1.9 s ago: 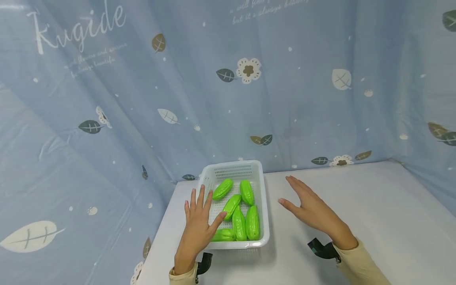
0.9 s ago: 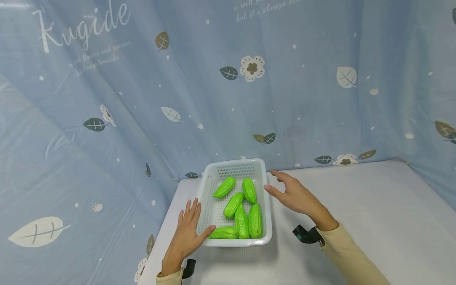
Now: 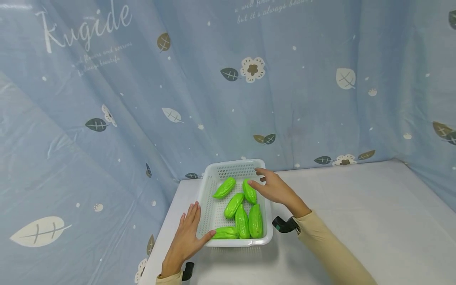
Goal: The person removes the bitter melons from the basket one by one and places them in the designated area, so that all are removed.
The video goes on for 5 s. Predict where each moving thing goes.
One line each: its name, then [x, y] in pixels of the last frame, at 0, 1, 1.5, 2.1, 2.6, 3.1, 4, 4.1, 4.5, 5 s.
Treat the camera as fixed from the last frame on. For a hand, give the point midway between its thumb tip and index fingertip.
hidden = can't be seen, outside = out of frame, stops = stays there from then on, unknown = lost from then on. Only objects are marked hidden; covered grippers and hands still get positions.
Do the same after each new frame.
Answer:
green bitter melon: [249, 191] [249, 191] [249, 191] [249, 191] [249, 192] [247, 191] [241, 189] [241, 188] [240, 186] [243, 184]
right hand: [251, 176] [246, 178] [244, 180] [243, 187] [244, 192] [245, 192] [242, 186] [241, 185] [241, 182] [244, 181]

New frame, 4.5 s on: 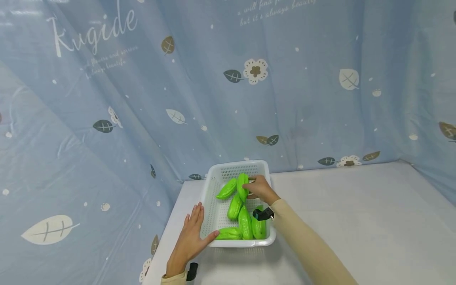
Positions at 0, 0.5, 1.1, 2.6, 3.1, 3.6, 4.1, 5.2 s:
green bitter melon: [243, 187] [246, 185] [253, 184] [266, 178] [274, 178] [282, 180] [287, 186] [286, 200]
right hand: [244, 183] [247, 182] [254, 181] [270, 176] [277, 176] [285, 179] [291, 185] [290, 199]

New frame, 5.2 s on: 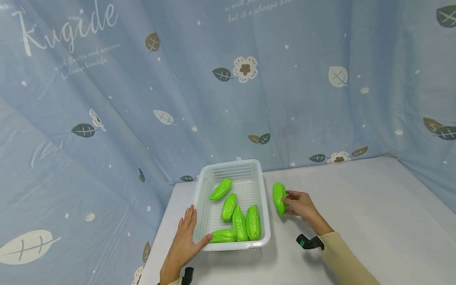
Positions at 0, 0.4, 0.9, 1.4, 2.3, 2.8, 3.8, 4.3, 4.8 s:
right hand: [284, 197] [283, 199] [282, 201] [282, 201] [284, 201] [290, 196] [287, 186] [283, 185] [278, 184]

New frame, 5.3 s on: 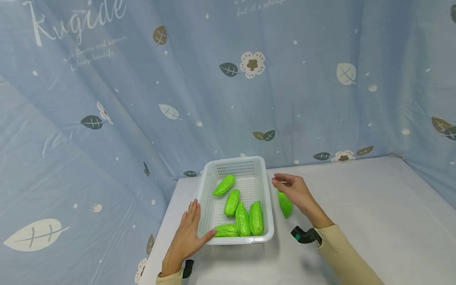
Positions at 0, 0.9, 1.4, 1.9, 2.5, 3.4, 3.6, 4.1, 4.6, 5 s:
right hand: [274, 179] [256, 178] [249, 180] [243, 182] [238, 185] [237, 189] [236, 191] [234, 194] [232, 195] [231, 197]

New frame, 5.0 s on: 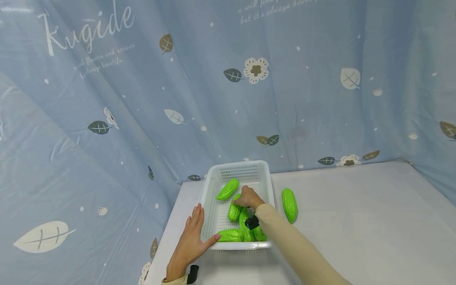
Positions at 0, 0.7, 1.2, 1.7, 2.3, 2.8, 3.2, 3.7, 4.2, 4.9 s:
green bitter melon: [235, 208] [233, 207] [231, 204] [231, 198] [233, 196] [238, 194] [243, 194] [249, 192] [255, 192] [271, 190]
right hand: [235, 201] [231, 203] [232, 196] [231, 190] [234, 188] [239, 188] [244, 186] [250, 185] [257, 185] [273, 183]

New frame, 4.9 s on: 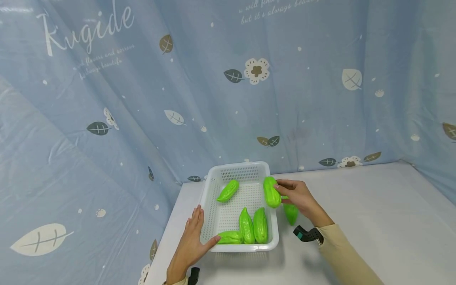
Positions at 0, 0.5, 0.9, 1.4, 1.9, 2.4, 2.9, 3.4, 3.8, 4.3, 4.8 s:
green bitter melon: [271, 192] [282, 190] [289, 190] [296, 191] [300, 194] [303, 199] [305, 202] [306, 204] stops
right hand: [274, 184] [285, 183] [293, 182] [300, 184] [304, 187] [307, 192] [309, 196] [310, 198] [311, 200] stops

